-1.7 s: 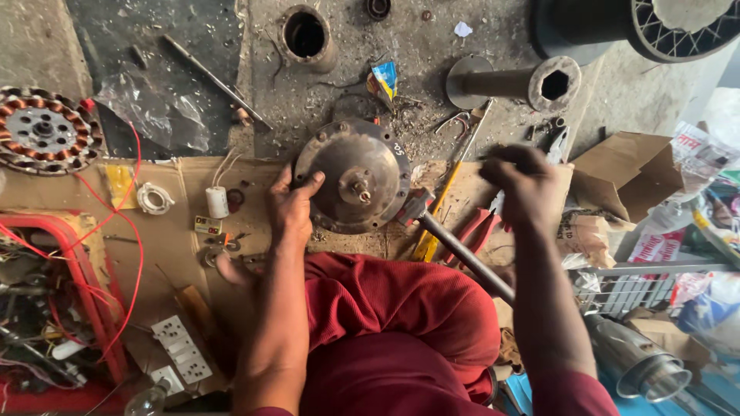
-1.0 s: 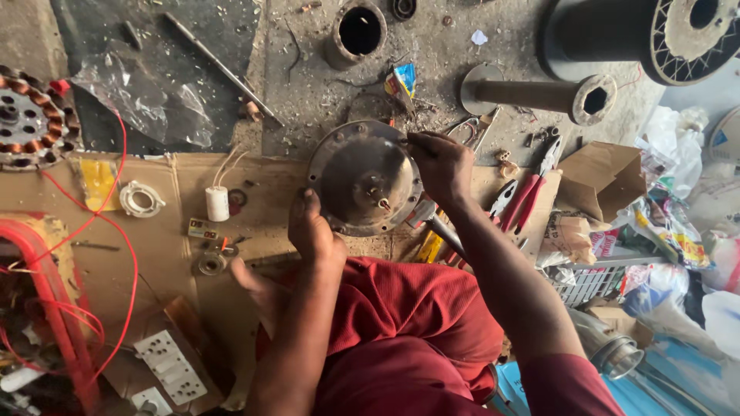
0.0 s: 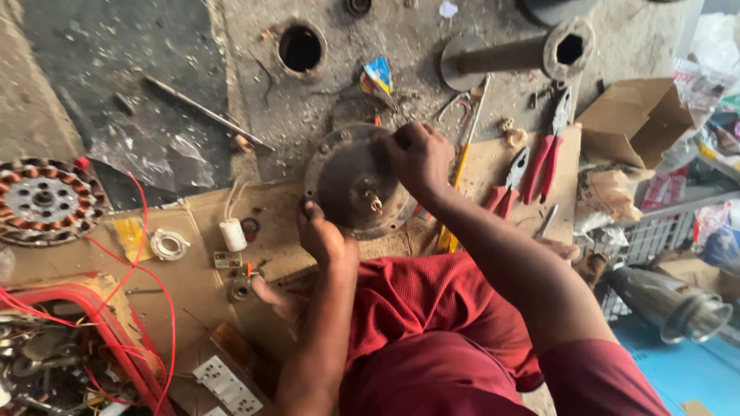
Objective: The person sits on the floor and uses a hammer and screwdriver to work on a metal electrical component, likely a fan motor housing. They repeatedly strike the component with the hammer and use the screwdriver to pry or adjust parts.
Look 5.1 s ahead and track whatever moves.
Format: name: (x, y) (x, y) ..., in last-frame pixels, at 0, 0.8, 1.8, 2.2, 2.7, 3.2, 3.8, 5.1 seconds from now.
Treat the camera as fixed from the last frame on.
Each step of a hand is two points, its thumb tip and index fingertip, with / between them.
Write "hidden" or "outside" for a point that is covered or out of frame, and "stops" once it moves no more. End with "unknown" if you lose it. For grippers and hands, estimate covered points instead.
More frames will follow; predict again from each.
round metal fan motor housing: (361, 181) (365, 180) (363, 185) (363, 182) (366, 179) (367, 179) (382, 175) (375, 180)
left hand: (309, 202)/(308, 189) (311, 201)/(308, 189) (311, 201)/(311, 189) (311, 199)/(312, 188) (310, 199)/(310, 191) (371, 229)/(327, 224) (401, 202)/(351, 149) (389, 204)/(352, 149)
right hand: (383, 140)/(401, 135) (391, 141)/(395, 131) (389, 139)/(399, 130) (391, 138)/(406, 141) (395, 136)/(400, 132) (563, 93)/(565, 87) (568, 77)/(569, 68) (426, 155)/(423, 145)

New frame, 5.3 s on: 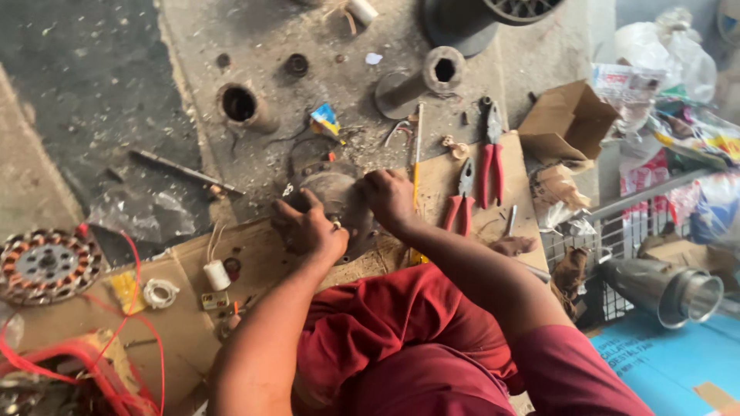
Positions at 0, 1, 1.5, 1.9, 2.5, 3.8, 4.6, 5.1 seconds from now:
hammer with long metal handle: (534, 273) (534, 273) (534, 273) (437, 233) (463, 210) (461, 232) stops
right hand: (362, 181)/(368, 179) (356, 176)/(367, 175) (394, 188)/(404, 172) (417, 240)/(410, 215) (412, 235)/(397, 222) (362, 194)/(377, 191) (362, 202)/(376, 193) (365, 200)/(377, 195)

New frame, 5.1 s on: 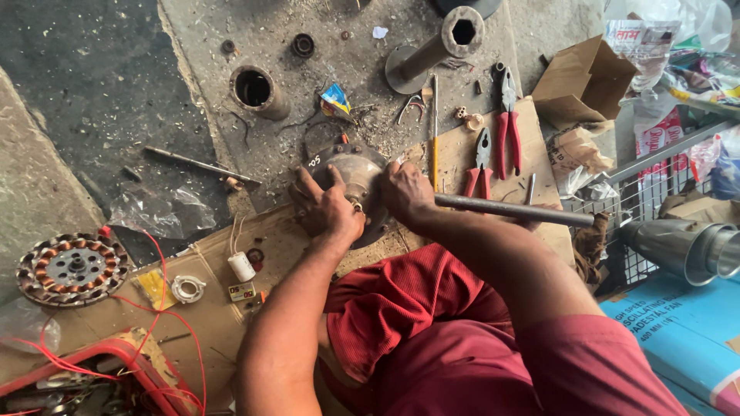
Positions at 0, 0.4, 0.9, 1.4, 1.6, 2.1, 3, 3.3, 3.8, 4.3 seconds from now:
left hand: (363, 215)/(331, 166) (364, 216)/(330, 166) (372, 203)/(293, 192) (372, 205)/(294, 193) (373, 205)/(295, 194) (374, 213)/(301, 199) (420, 273)/(421, 269) (422, 280)/(424, 278) (421, 279)/(418, 277) (433, 282)/(427, 270)
right hand: (386, 181)/(398, 175) (407, 175)/(409, 176) (503, 100)/(522, 79) (496, 74)/(499, 73) (497, 76)/(500, 77) (481, 86)/(481, 87) (446, 276)/(432, 266) (453, 283)/(443, 275) stops

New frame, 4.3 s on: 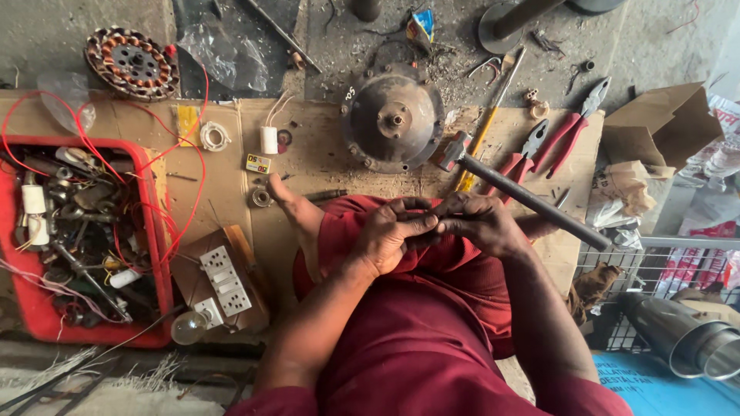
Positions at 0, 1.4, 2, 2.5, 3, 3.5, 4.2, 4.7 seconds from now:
hammer with long metal handle: (520, 194) (518, 191) (507, 191) (516, 181) (513, 180) (515, 183) stops
left hand: (427, 219)/(426, 207) (400, 139)/(370, 83) (398, 139)/(370, 83) (375, 142)/(361, 134) (362, 125)/(365, 129) stops
right hand: (443, 229)/(436, 217) (460, 148)/(460, 139) (433, 116)/(433, 107) (442, 105)/(442, 104) (442, 104)/(439, 103) (437, 114)/(434, 107) (443, 104)/(443, 106) (436, 101)/(446, 104)

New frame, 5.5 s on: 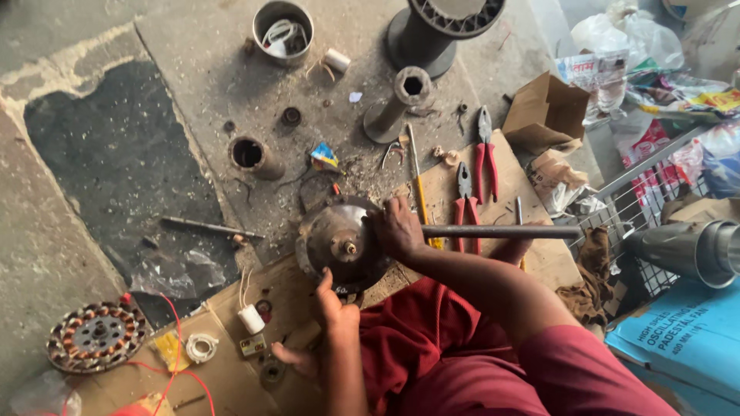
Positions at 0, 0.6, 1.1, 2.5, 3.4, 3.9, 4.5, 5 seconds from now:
round metal fan motor housing: (345, 245) (345, 246) (347, 253) (355, 246) (357, 254) stops
hammer with long metal handle: (480, 231) (481, 230) (482, 241) (498, 245) (493, 238) stops
yellow screwdriver with green handle: (521, 257) (521, 257) (521, 257) (521, 257) (646, 297) (564, 391) (543, 366) (543, 348)
left hand: (326, 267)/(329, 266) (329, 269)/(331, 266) (335, 272)/(328, 272) (337, 275)/(329, 276) (294, 307)/(294, 300) (488, 390)/(495, 362) (401, 380)/(411, 376) (412, 372)/(422, 372)
right hand: (374, 218)/(376, 210) (373, 215)/(384, 212) (383, 221)/(392, 218) (457, 256)/(459, 262) (619, 306)/(612, 301) (595, 340)/(570, 329) (625, 344)/(583, 322) (617, 331)/(600, 335)

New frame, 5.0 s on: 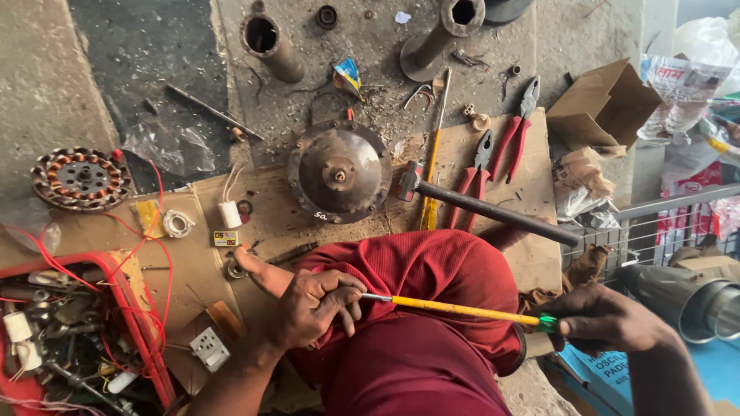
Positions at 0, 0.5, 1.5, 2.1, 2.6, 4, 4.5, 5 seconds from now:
round metal fan motor housing: (340, 172) (340, 172) (294, 174) (299, 164) (299, 162) (287, 170) (279, 158) (290, 158)
yellow screwdriver with green handle: (474, 312) (474, 268) (443, 251) (404, 253) (407, 254) (399, 251) (385, 256) (382, 256)
left hand: (351, 293)/(361, 296) (296, 185)/(287, 176) (296, 172)/(259, 168) (311, 155)/(275, 129) (310, 155)/(270, 124) (298, 151)/(270, 120) (301, 145)/(263, 116) (304, 150)/(266, 123)
right hand: (562, 331)/(545, 329) (556, 321)/(529, 308) (493, 304)/(492, 279) (457, 284)/(446, 276) (459, 281)/(445, 273) (452, 299)/(444, 275) (441, 337)/(442, 335) (430, 341)/(427, 328)

